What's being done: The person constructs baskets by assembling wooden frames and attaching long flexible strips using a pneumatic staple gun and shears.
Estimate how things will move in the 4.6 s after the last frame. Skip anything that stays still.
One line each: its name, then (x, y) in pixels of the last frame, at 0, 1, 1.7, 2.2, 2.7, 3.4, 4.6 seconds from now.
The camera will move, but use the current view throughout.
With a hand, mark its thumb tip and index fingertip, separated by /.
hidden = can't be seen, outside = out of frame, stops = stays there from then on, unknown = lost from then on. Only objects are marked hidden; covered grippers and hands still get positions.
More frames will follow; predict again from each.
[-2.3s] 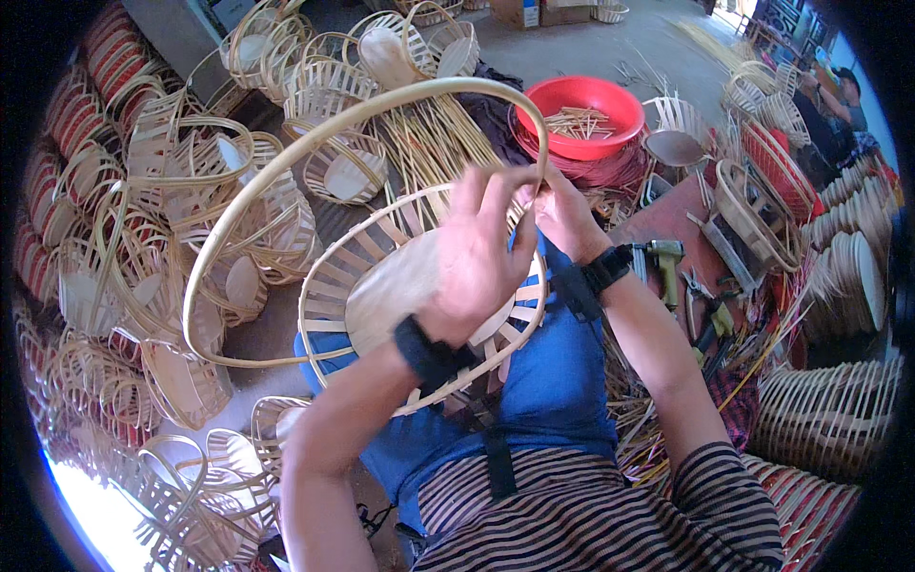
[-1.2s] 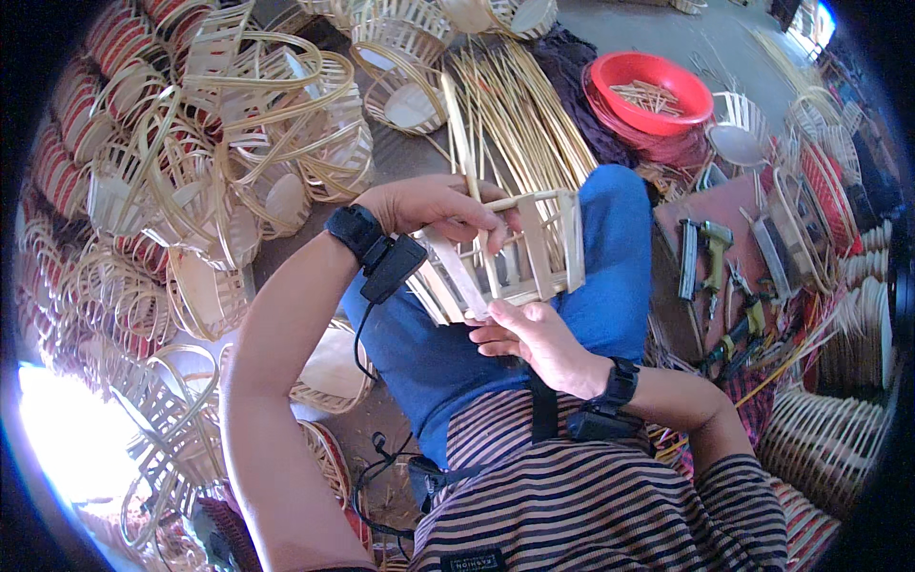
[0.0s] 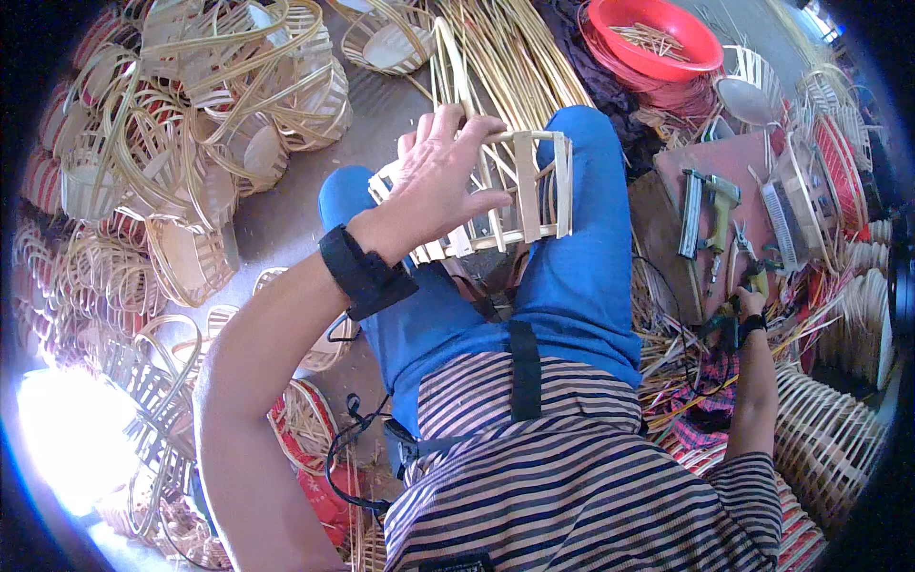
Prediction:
oval slatted basket with hoop handle: (486, 193) (489, 190) (464, 171) (472, 189) (469, 205) (471, 184) (447, 174)
green staple gun with black cap and magazine: (749, 286) (589, 272) (650, 226) (604, 180) (588, 170) (711, 216) hidden
left hand: (509, 188)/(507, 112) (520, 180)/(523, 109) (469, 156)/(377, 76) (515, 172)/(437, 77) (512, 176)/(470, 85) (428, 213)/(395, 169) (494, 111)/(474, 63)
right hand: (754, 273)/(755, 280) (599, 301)/(594, 281) (642, 253)/(636, 212) (614, 215)/(598, 172) (605, 209)/(584, 176) (716, 225)/(716, 209) (545, 4)/outside

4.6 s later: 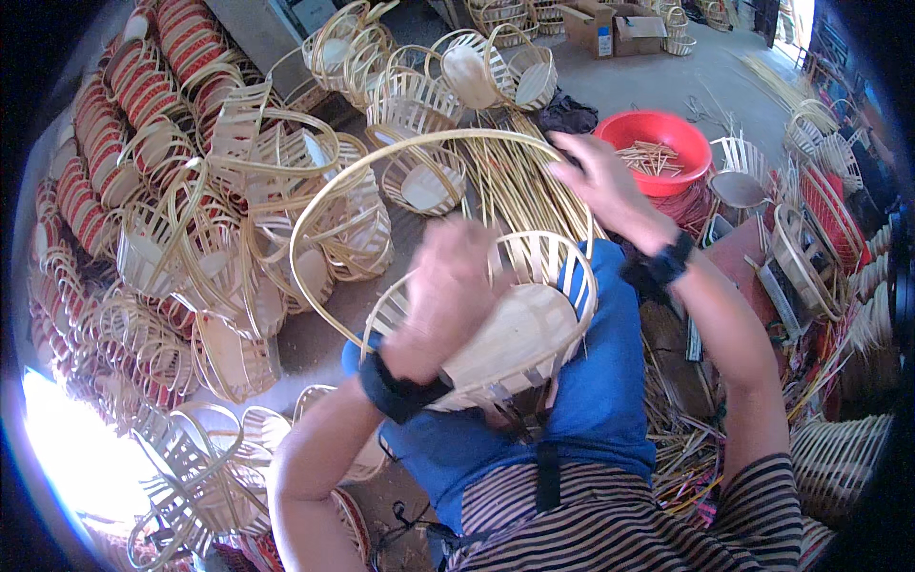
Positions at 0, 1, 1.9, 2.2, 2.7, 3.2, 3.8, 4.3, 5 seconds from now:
oval slatted basket with hoop handle: (486, 317) (454, 296) (430, 413) (423, 434) (404, 449) (409, 443) (409, 437) (410, 433) (423, 415)
left hand: (525, 262)/(507, 219) (518, 343)/(506, 303) (338, 393)/(345, 402) (323, 459)/(327, 460) (307, 475)/(310, 475) (291, 487)/(298, 489) (288, 467)/(294, 476) (291, 453)/(298, 467) (341, 397)/(346, 420)
right hand: (562, 156)/(568, 123) (454, 248)/(446, 231) (616, 315)/(624, 299) (632, 298)/(637, 289) (617, 333)/(618, 335) (605, 352)/(615, 350) (628, 334)/(631, 322) (619, 346)/(623, 344) (609, 377)/(618, 364)

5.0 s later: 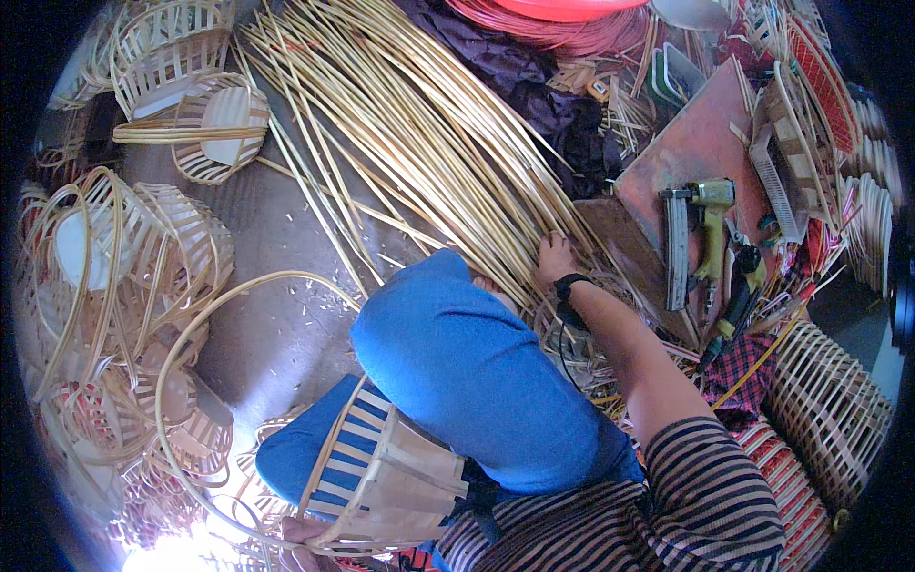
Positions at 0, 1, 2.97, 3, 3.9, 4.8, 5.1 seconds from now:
oval slatted basket with hoop handle: (375, 469) (360, 457) (366, 454) (363, 452) (358, 478) (367, 468) (367, 456)
long bamboo strip: hidden (488, 206) (334, 167) (337, 170) (353, 186) hidden hidden
left hand: (308, 527)/(324, 519) (285, 518)/(299, 495) (298, 521)/(310, 505) (296, 523)/(307, 506) (282, 535)/(294, 520) (299, 549)/(306, 528) (305, 535)/(312, 522)
right hand: (549, 252)/(555, 231) (557, 289)/(549, 285) (522, 282)/(511, 281) (516, 278)/(506, 279) (482, 273)/(484, 266) (485, 240)/(486, 231) (502, 219)/(497, 207)

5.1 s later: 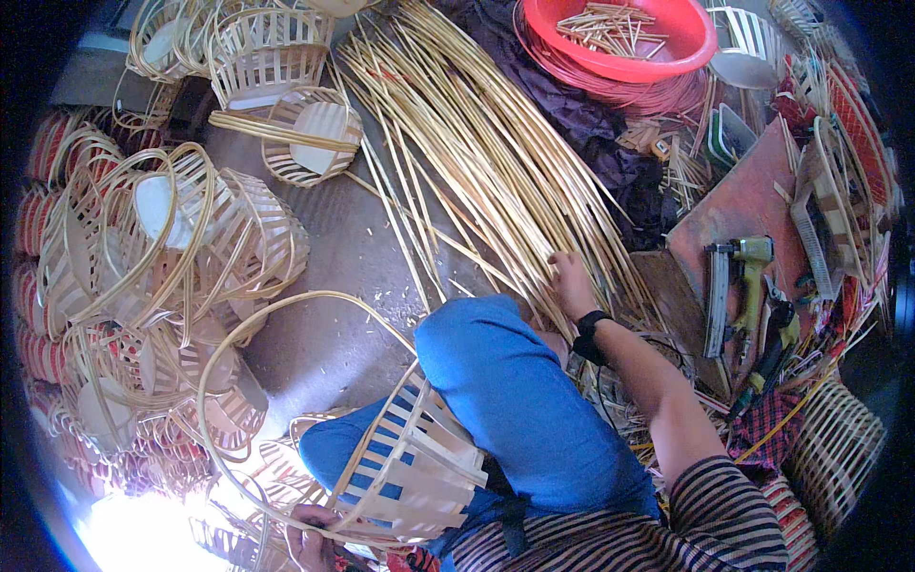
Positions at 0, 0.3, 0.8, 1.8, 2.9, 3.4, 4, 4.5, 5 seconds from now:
oval slatted basket with hoop handle: (400, 458) (405, 454) (408, 446) (411, 441) (423, 411) (458, 410) (461, 387) (449, 395) (460, 401)
green staple gun with black cap and magazine: (772, 343) (772, 343) (772, 343) (772, 343) (772, 343) (772, 343) (772, 343) (772, 283) (793, 298)
long bamboo strip: hidden (506, 169) (534, 204) (527, 190) (526, 192) (337, 357) (308, 322) (299, 329) (355, 333)
left hand: (317, 516)/(327, 508) (320, 510)/(332, 500) (327, 492)/(346, 477) (330, 488)/(353, 471) (336, 402)/(353, 397) (403, 373)/(430, 350) (450, 396)/(365, 345) (458, 405)/(365, 340) (480, 394)/(374, 325)
right hand: (565, 263)/(562, 252) (594, 254)/(594, 243) (635, 294)/(638, 287) (630, 264)/(621, 277) (625, 299)/(599, 270) (516, 437)/(517, 431) (483, 414)/(498, 422) (761, 287)/(779, 280) (786, 274)/(786, 269)

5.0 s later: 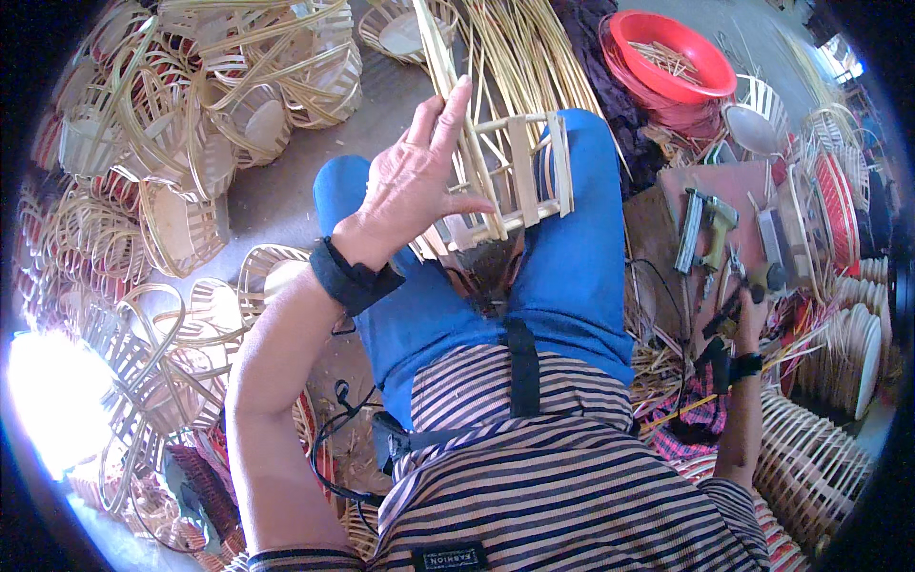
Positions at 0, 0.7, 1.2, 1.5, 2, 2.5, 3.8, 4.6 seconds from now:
oval slatted basket with hoop handle: (486, 183) (494, 186) (497, 185) (479, 187) (486, 192) (477, 183) (526, 101) (538, 127)
green staple gun with black cap and magazine: (746, 297) (597, 272) (595, 269) (613, 214) (595, 178) (687, 217) hidden hidden
olive staple gun with silver magazine: (709, 226) (709, 226) (709, 226) (709, 226) (709, 226) hidden (716, 208) (630, 195)
long bamboo strip: (446, 79) (474, 92) (480, 90) (471, 67) (479, 58) (439, 44) (260, 92) (307, 144)
left hand: (496, 198)/(472, 73) (514, 190)/(492, 64) (518, 187)/(504, 59) (486, 46)/(490, 42) (495, 52)/(523, 60) (454, 57)/(475, 57) (386, 38)/(429, 6) (488, 75)/(484, 75)
right hand: (743, 275)/(743, 276) (605, 306)/(602, 279) (603, 300)/(599, 272) (613, 257)/(608, 212) (598, 211)/(587, 169) (680, 235)/(675, 202) (712, 209)/(718, 210) (587, 178)/(564, 151)

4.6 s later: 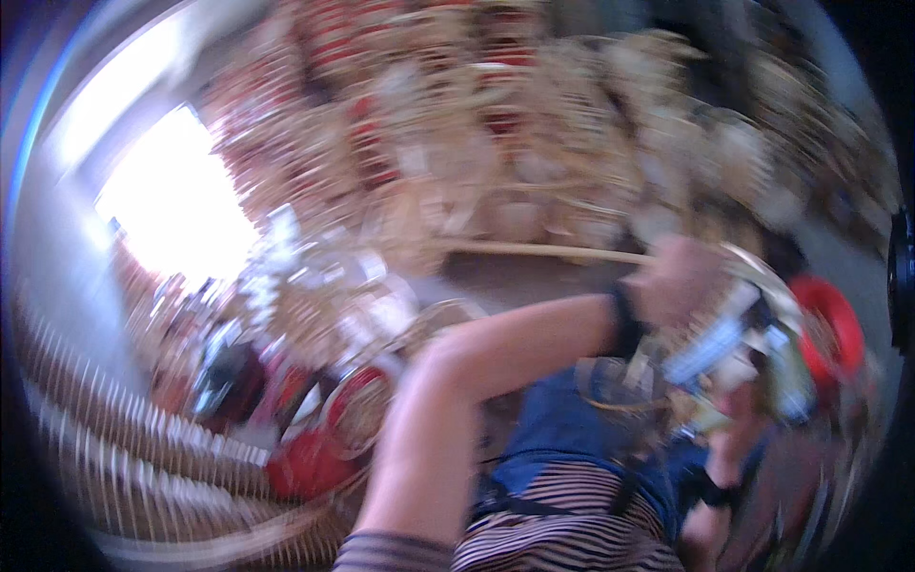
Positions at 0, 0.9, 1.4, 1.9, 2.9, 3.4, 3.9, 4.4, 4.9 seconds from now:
oval slatted basket with hoop handle: (715, 322) (736, 294) (695, 280) (711, 340) (702, 336) (708, 334) (694, 337) (707, 338) (717, 336)
olive staple gun with silver magazine: (751, 369) (709, 337) (778, 368) (760, 459) (805, 419) stops
long bamboo strip: (586, 253) (574, 236) (648, 156) (702, 150) (663, 203) (675, 144) (791, 170) (853, 250) (853, 225)
left hand: (704, 278)/(702, 277) (678, 251)/(670, 237) (654, 174)/(659, 159) (744, 262)/(742, 255) (684, 212)/(667, 195) (717, 183)/(720, 167) (674, 188)/(691, 156) (605, 193)/(598, 218) (631, 186)/(624, 218)
right hand: (727, 365)/(721, 343) (685, 354)/(691, 335) (784, 383)/(780, 369) (779, 450)/(776, 451) (738, 274)/(738, 291) (751, 275)/(744, 289) (791, 292)/(772, 312) (828, 307)/(801, 311) (778, 404)/(763, 404)

